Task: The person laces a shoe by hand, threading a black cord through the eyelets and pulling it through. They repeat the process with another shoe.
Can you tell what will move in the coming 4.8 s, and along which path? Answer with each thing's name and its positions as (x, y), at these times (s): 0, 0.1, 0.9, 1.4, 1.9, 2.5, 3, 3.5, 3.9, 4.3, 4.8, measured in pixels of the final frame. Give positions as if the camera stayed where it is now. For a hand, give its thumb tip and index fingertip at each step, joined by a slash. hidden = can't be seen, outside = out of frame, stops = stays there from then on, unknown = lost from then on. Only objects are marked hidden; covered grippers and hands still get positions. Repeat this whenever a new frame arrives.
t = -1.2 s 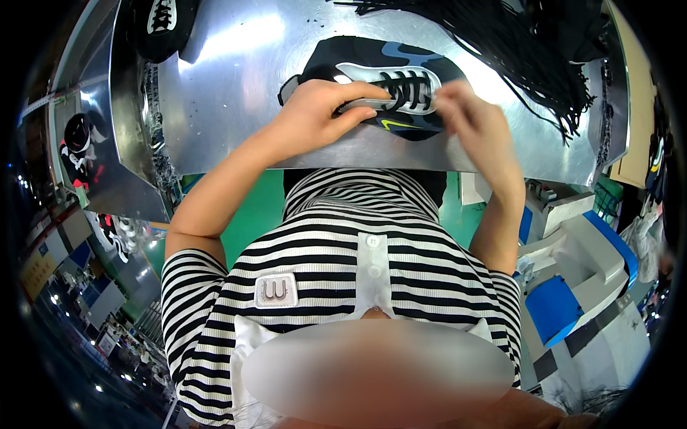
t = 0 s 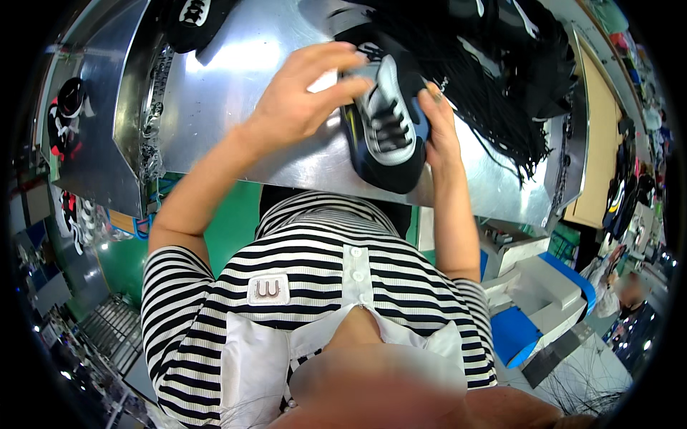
black shoe upper with blue and yellow trim: (384, 116) (398, 99) (348, 102) (354, 108) (278, 87) (193, 5) (193, 15) stops
black shoe upper with blue and yellow trim: hidden hidden outside outside outside outside outside (349, 105) (327, 115) (301, 122) (277, 105)
black shoelace: hidden hidden hidden hidden hidden hidden outside (425, 18) (391, 81) (370, 120) (352, 156)
small lacing awl: (438, 94) (447, 100) (431, 115) (384, 129) (397, 132) (421, 45) outside (468, 14) (417, 62) (386, 93) (360, 123)
left hand: (345, 98)/(363, 77) (340, 93)/(335, 70) (326, 91)/(347, 87) (332, 113)/(349, 99) (288, 91)/(296, 74) (234, 2)/outside outside (406, 56)/(410, 30) (355, 49)/(355, 28) (293, 93)/(277, 85) (281, 91)/(272, 95)
right hand: (420, 92)/(410, 88) (439, 94)/(415, 83) (416, 106)/(419, 103) (360, 129)/(367, 124) (369, 128)/(371, 122) (397, 56)/(394, 43) outside (440, 15)/(425, 21) unknown

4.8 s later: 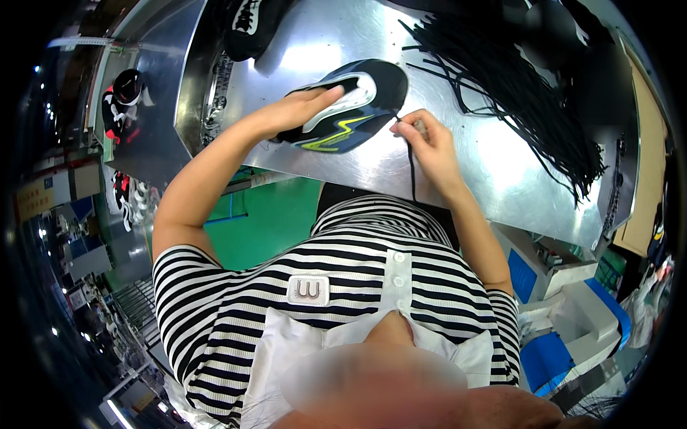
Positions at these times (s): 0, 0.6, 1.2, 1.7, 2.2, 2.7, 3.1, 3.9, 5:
black shoe upper with blue and yellow trim: (338, 107) (348, 112) (371, 93) (368, 91) (383, 100) (387, 90) (370, 75) (387, 102) (396, 116)
black shoelace: (411, 161) (409, 154) (407, 158) (399, 145) (414, 163) (417, 141) (413, 135) (435, 117) (427, 122)
small lacing awl: (420, 128) (440, 94) (431, 116) (424, 114) (458, 100) (486, 90) (435, 126) (455, 89) hidden
left hand: (342, 93)/(333, 97) (371, 98)/(387, 114) (390, 96)/(399, 91) (389, 100)/(395, 95) (394, 114)/(399, 112) (393, 130)/(395, 100) (385, 89)/(385, 73) (407, 119)/(405, 106) (411, 131)/(419, 120)
right hand: (398, 125)/(396, 125) (416, 81)/(410, 78) (406, 109)/(403, 112) (413, 112)/(415, 105) (422, 123)/(430, 112) (458, 80)/(472, 75) (405, 127)/(409, 131) (430, 89)/(430, 78) (421, 129)/(434, 118)

